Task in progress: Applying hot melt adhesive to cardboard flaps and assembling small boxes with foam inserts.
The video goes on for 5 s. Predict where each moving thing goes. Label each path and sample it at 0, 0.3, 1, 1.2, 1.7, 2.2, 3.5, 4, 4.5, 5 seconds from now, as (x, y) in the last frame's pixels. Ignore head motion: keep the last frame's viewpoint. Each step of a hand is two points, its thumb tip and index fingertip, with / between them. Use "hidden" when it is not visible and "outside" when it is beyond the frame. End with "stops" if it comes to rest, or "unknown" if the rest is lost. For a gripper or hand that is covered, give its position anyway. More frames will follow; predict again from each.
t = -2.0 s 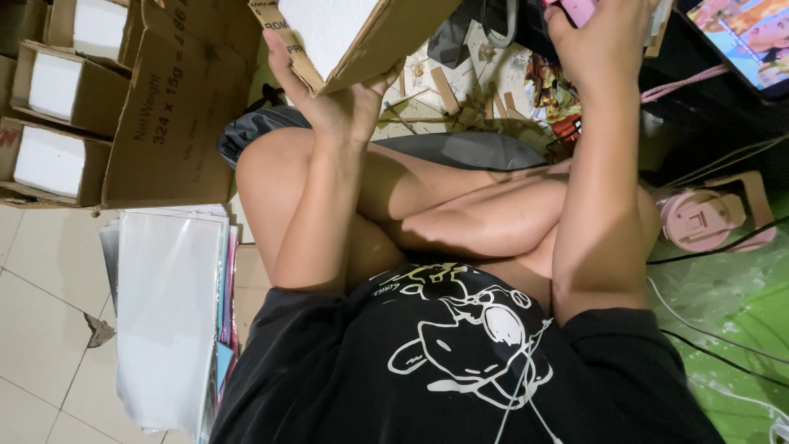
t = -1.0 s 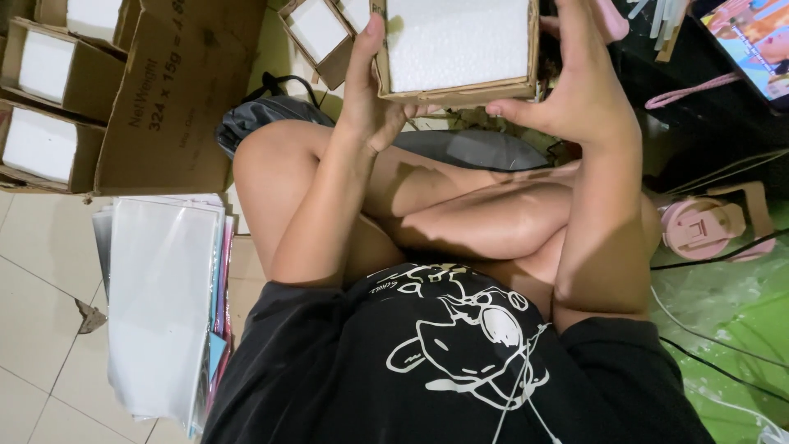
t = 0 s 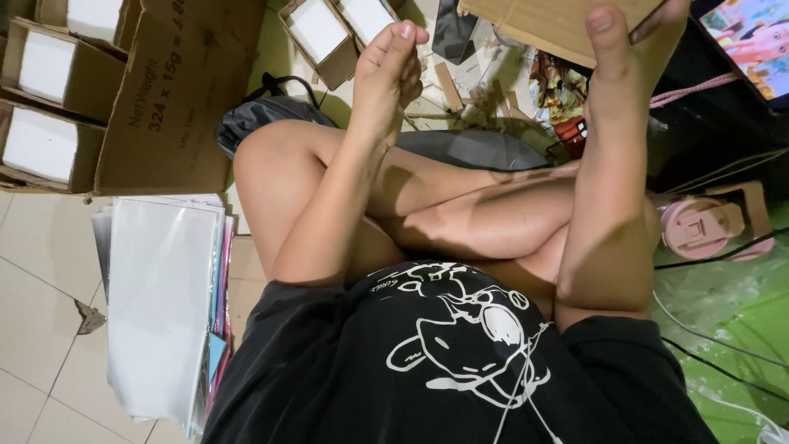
wide cardboard box with foam insert: (561, 22) (551, 26) (485, 49) (485, 51) (492, 54) (485, 51) (462, 42) (479, 40) (342, 69) (248, 89)
left hand: (404, 29)/(426, 40) (392, 29)/(393, 11) (427, 93)/outside (455, 99)/(382, 1) (459, 99)/outside (479, 108)/(377, 2) (459, 100)/(339, 5) (454, 120)/outside unknown
right hand: (596, 21)/outside (588, 28)/outside (514, 76)/outside (514, 80)/outside (520, 90)/outside (513, 95)/outside (540, 97)/outside (502, 132)/outside (591, 22)/outside (561, 25)/(565, 16)

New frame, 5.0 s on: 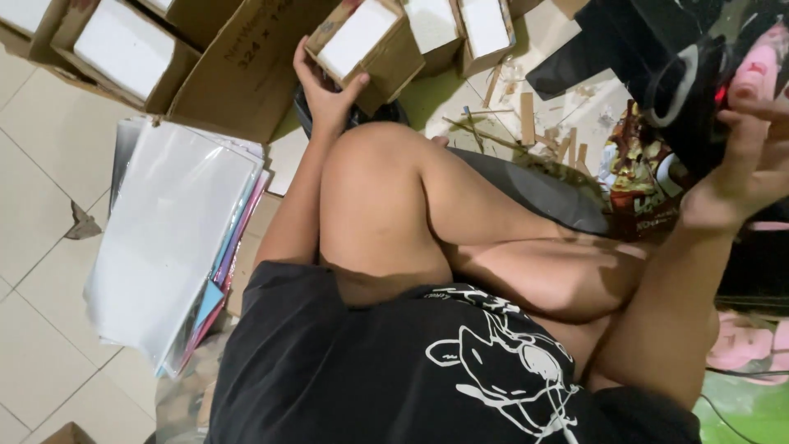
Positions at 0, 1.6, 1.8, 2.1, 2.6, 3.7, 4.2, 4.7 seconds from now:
wide cardboard box with foam insert: (366, 52) outside stops
pink hot glue gun: (755, 68) (755, 68) (755, 68) (755, 68) (755, 68) outside outside outside
tapered cardboard box with foam insert: hidden hidden hidden hidden outside (544, 65) stops
left hand: (367, 78)/(311, 39) (327, 39)/outside outside unknown
right hand: (751, 108)/(758, 101) (743, 145)/(734, 169) (763, 165)/(744, 165) (754, 163)/(733, 182) outside/(782, 171) (760, 131)/outside outside outside

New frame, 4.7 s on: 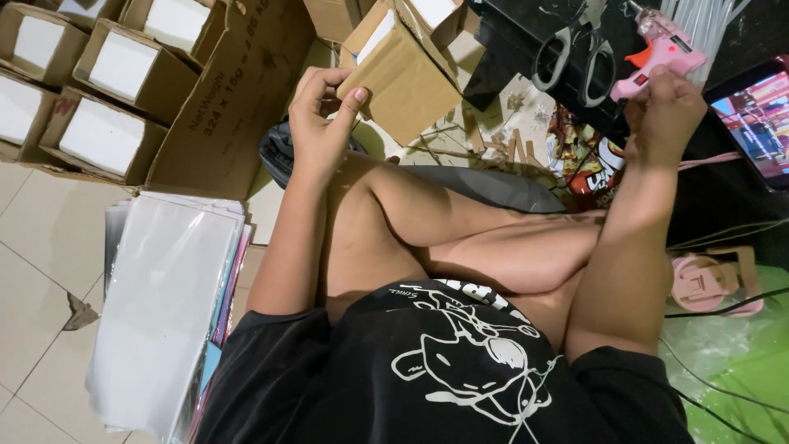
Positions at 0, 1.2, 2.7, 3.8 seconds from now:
pink hot glue gun: (662, 58) (660, 59) (621, 62) (630, 43)
tapered cardboard box with foam insert: (401, 74) (398, 76) (394, 81) (371, 63)
left hand: (363, 92)/(358, 81) (361, 90)/(356, 77) (362, 89)/(355, 78) (351, 79)/(348, 63)
right hand: (659, 73)/(650, 76) (575, 93)/(588, 63) (609, 77)/(624, 57) (619, 50)/(656, 33)

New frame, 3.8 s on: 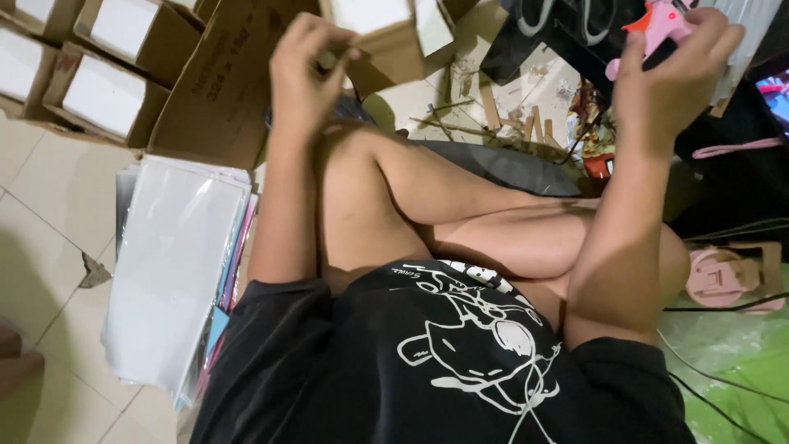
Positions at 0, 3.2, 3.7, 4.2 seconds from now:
pink hot glue gun: (660, 25) hidden hidden outside
tapered cardboard box with foam insert: (376, 37) hidden (298, 217) (298, 217)
flat cardboard strip: hidden (172, 269) (322, 90) (733, 20)
left hand: (354, 54)/(351, 36) (118, 283)/(101, 273) (293, 110)/(270, 84) (627, 5)/outside

